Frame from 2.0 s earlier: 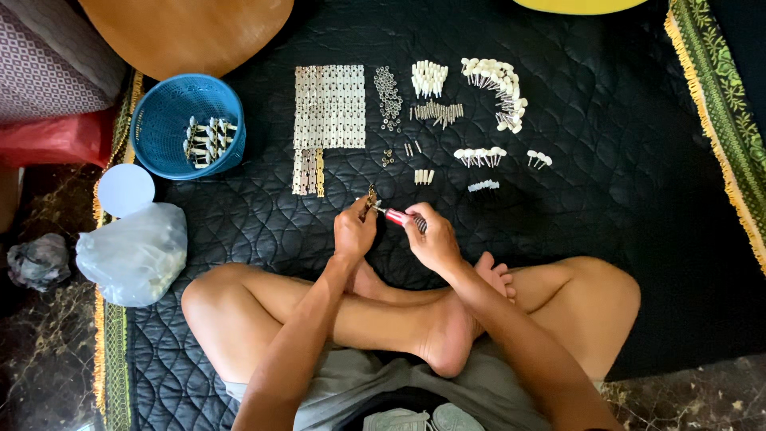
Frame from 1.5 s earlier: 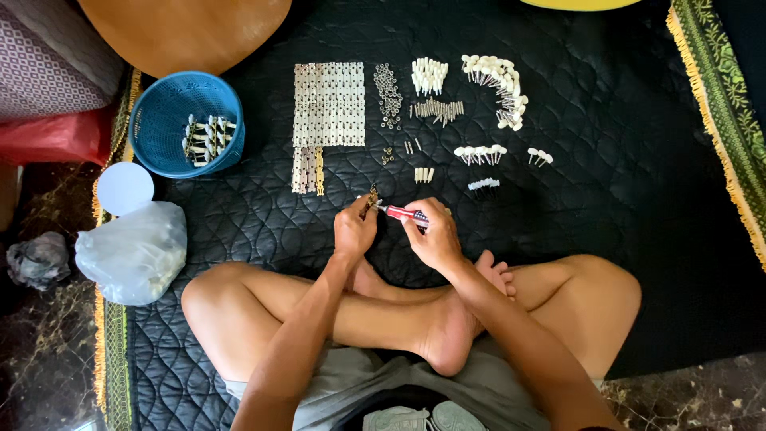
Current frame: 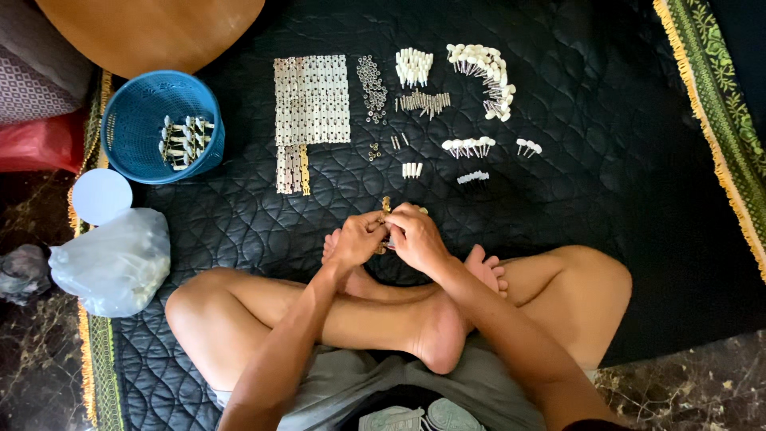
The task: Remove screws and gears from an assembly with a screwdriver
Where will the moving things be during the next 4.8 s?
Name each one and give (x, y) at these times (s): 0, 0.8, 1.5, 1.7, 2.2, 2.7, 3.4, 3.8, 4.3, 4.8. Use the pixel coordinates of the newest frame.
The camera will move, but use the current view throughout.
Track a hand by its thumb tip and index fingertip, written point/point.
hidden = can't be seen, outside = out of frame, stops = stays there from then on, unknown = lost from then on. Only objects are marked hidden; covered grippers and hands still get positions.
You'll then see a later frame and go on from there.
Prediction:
screwdriver with American flag handle: (390, 245) (390, 245) (390, 245) (390, 245) (390, 245) (390, 245) (390, 246) (403, 206) (390, 217) (388, 218)
gold guitar tuner assembly: (385, 215) (388, 217) (390, 217) (389, 216) (390, 217) (390, 217) (357, 197) stops
left hand: (380, 228)/(389, 219) (383, 234)/(391, 218) (383, 233)/(393, 216) (383, 233)/(391, 213) (385, 232)/(390, 216) (386, 231)/(394, 214) (366, 204)/(361, 190) (356, 197)/(354, 187) (357, 197)/(352, 185) (364, 200)/(356, 183)
right hand: (391, 224)/(383, 221) (390, 226)/(384, 223) (391, 225)/(386, 224) (392, 223)/(386, 222) (391, 223)/(389, 221) (391, 223)/(393, 222) (394, 260)/(399, 244) (408, 217)/(411, 213) (391, 225)/(396, 219) (387, 225)/(389, 216)

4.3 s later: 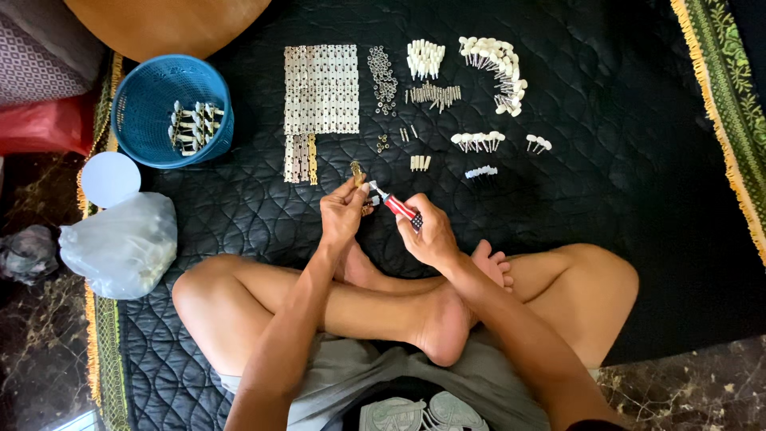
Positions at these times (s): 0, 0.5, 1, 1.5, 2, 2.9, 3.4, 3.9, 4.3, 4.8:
screwdriver with American flag handle: (399, 207) (397, 208) (397, 208) (398, 207) (398, 206) (396, 237) (405, 241) stops
gold guitar tuner assembly: (359, 184) (364, 182) (365, 183) (363, 184) (363, 184) (375, 201) (390, 212) (392, 218) (371, 194) (341, 182)
small white tuner post: (371, 186) (374, 183) (377, 185) (374, 185) (376, 186) (387, 200) (385, 196) (383, 193) (381, 190) (350, 175)
left hand: (365, 187)/(361, 175) (372, 190)/(365, 173) (374, 194)/(367, 175) (367, 194)/(360, 176) (361, 184)/(362, 174) (377, 192)/(379, 187) (397, 203)/(396, 197) (401, 206)/(400, 202) (370, 184)/(379, 188) (334, 174)/(349, 174)
right hand: (399, 216)/(405, 210) (396, 215)/(398, 206) (396, 215)/(398, 206) (394, 213)/(397, 197) (394, 214)/(394, 198) (402, 240)/(403, 234) (393, 215)/(391, 207) (395, 215)/(395, 206) (392, 169)/(390, 167) (380, 154)/(379, 152)

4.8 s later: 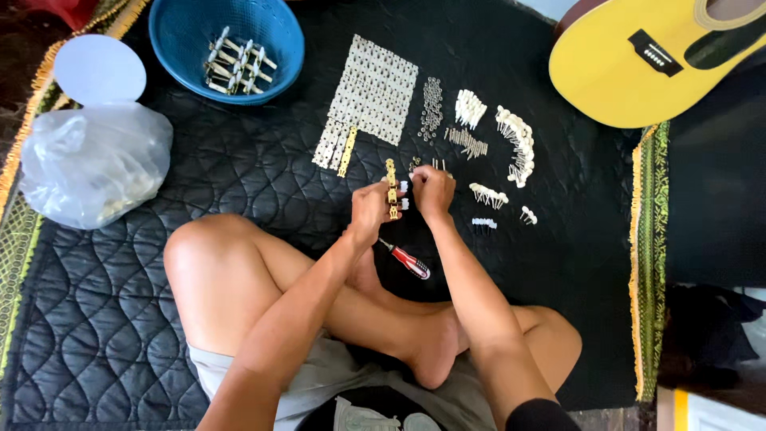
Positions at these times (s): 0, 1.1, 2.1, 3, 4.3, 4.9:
screwdriver with American flag handle: (408, 261) (408, 261) (408, 261) (408, 261) (427, 237) (430, 234)
gold guitar tuner assembly: (391, 189) (399, 208) (416, 215) (422, 216) (405, 186) (405, 189)
small white tuner post: (403, 187) (413, 210) (432, 218) (521, 236) (532, 235) (532, 235)
left hand: (390, 180)/(401, 185) (403, 207)/(406, 203) (418, 230)/(421, 209) (424, 233)/(423, 226) (417, 211)/(415, 196) (416, 209)/(414, 197)
right hand: (414, 175)/(413, 173) (455, 196)/(459, 193) (426, 214)/(423, 211) (519, 235)/(521, 230) (444, 252)/(447, 253) (442, 243)/(443, 234)

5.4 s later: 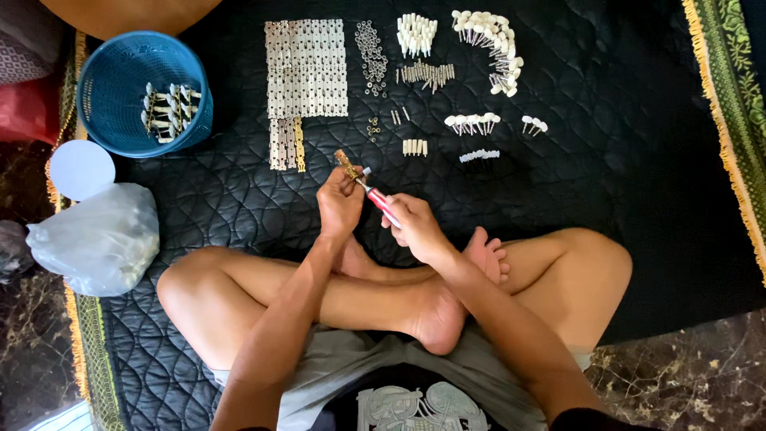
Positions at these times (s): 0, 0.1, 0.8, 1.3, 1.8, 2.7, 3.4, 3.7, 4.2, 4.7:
right hand: (388, 199)/(380, 208) (388, 195)/(382, 209) (380, 205)/(378, 189) (401, 192)/(396, 194) (392, 193)/(395, 190) (386, 200)/(395, 185) (394, 191)/(398, 186) (393, 189)/(396, 183) (398, 188)/(399, 186) (395, 192)/(396, 194)

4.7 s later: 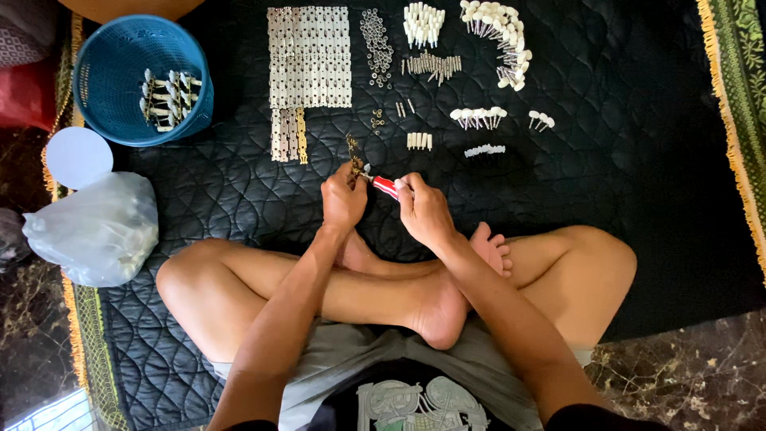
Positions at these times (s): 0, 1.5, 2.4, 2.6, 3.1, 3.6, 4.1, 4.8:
right hand: (400, 185)/(400, 187) (395, 182)/(401, 173) stops

